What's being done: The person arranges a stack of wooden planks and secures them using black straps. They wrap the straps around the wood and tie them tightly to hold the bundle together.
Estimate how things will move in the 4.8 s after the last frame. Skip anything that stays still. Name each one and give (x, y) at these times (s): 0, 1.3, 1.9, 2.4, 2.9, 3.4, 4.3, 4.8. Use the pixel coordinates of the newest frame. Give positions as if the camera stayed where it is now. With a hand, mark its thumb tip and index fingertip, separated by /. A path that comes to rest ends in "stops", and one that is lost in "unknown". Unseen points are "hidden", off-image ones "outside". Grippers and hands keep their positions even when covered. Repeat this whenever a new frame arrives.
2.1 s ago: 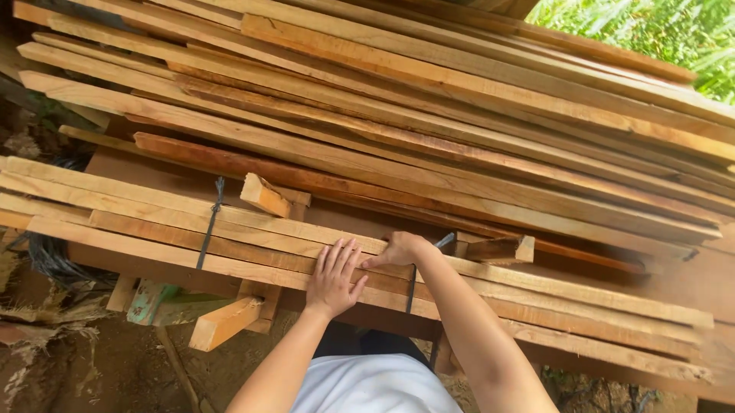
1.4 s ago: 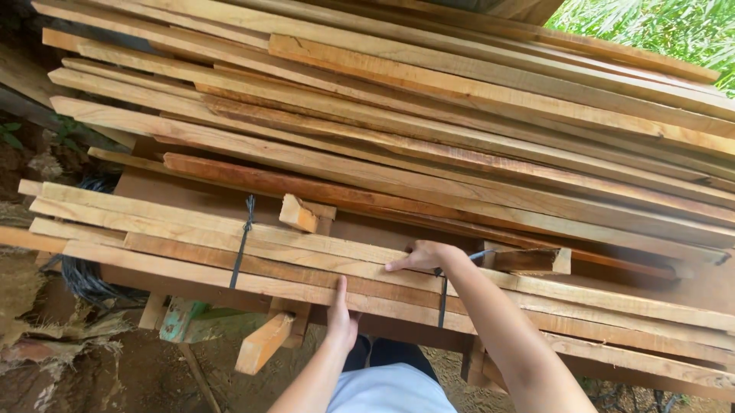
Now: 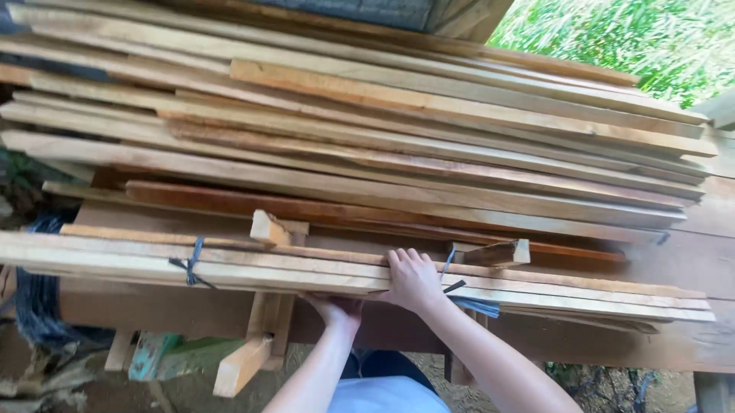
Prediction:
strapped bundle of wooden planks: (345, 276) (345, 278) (337, 277) (336, 280) (344, 285) (334, 282) (333, 297) (331, 287)
left hand: (328, 275)/(354, 278) (367, 299)/(363, 256) (359, 258)/(386, 267) (336, 260)/(348, 279) (294, 248)/(314, 264) (318, 264)/(321, 282) (343, 300)/(339, 316) (332, 293)/(338, 293)
right hand: (370, 302)/(388, 261) (407, 291)/(416, 260) (368, 271)/(397, 279) (354, 278)/(367, 274) (326, 283)/(341, 273) (374, 260)/(397, 269) (378, 273)/(397, 281) (376, 274)/(399, 263)

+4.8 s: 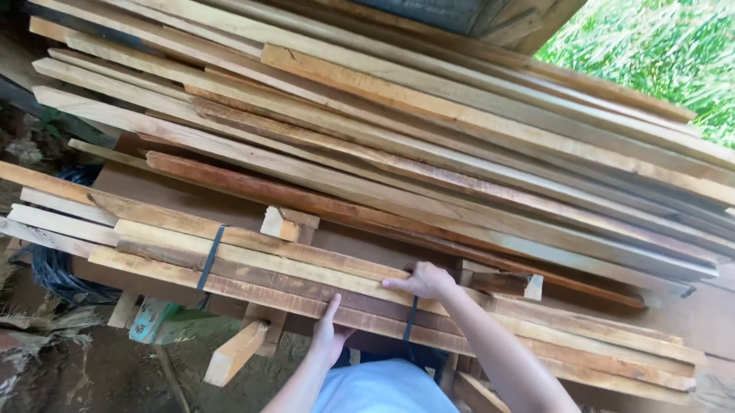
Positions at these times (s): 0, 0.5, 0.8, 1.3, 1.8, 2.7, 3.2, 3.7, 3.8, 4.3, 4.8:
strapped bundle of wooden planks: (335, 291) (336, 290) (337, 291) (343, 291) (337, 291) (333, 290) (325, 283) (332, 299) (332, 296) (337, 308) (349, 291)
left hand: (336, 298)/(341, 297) (343, 306)/(348, 311) (346, 309)/(350, 311) (322, 299)/(337, 296) (363, 302)/(360, 329) (327, 304)/(321, 315) (299, 282)/(287, 293) (328, 313)/(338, 317) (334, 331)/(334, 327) (338, 337)/(339, 325) (348, 308)/(347, 292)
right hand: (383, 286)/(408, 276) (381, 271)/(402, 280) (383, 273)/(403, 281) (366, 348)/(400, 294) (399, 281)/(417, 273) (368, 285)/(399, 285) (306, 268)/(325, 253) (396, 305)/(423, 286) (394, 306)/(416, 277) (413, 354)/(433, 308) (424, 338)/(432, 294)

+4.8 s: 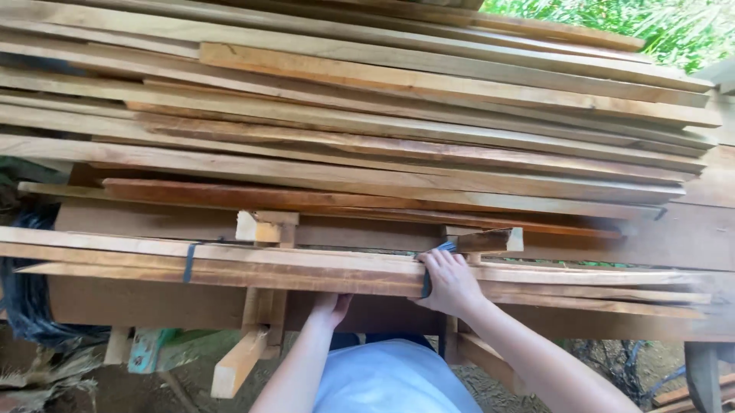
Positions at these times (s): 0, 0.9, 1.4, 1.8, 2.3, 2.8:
strapped bundle of wooden planks: (339, 273) (336, 269) (328, 277) (329, 287) stops
left hand: (342, 291)/(339, 277) (295, 277)/(316, 268) (281, 287)/(312, 274) (263, 314)/(305, 292) (292, 293)/(304, 301) (286, 296)/(302, 296)
right hand: (418, 301)/(418, 258) (413, 301)/(422, 259) (363, 299)/(373, 265) (366, 315)/(375, 266) (374, 282)/(374, 274) (385, 258)/(402, 261)

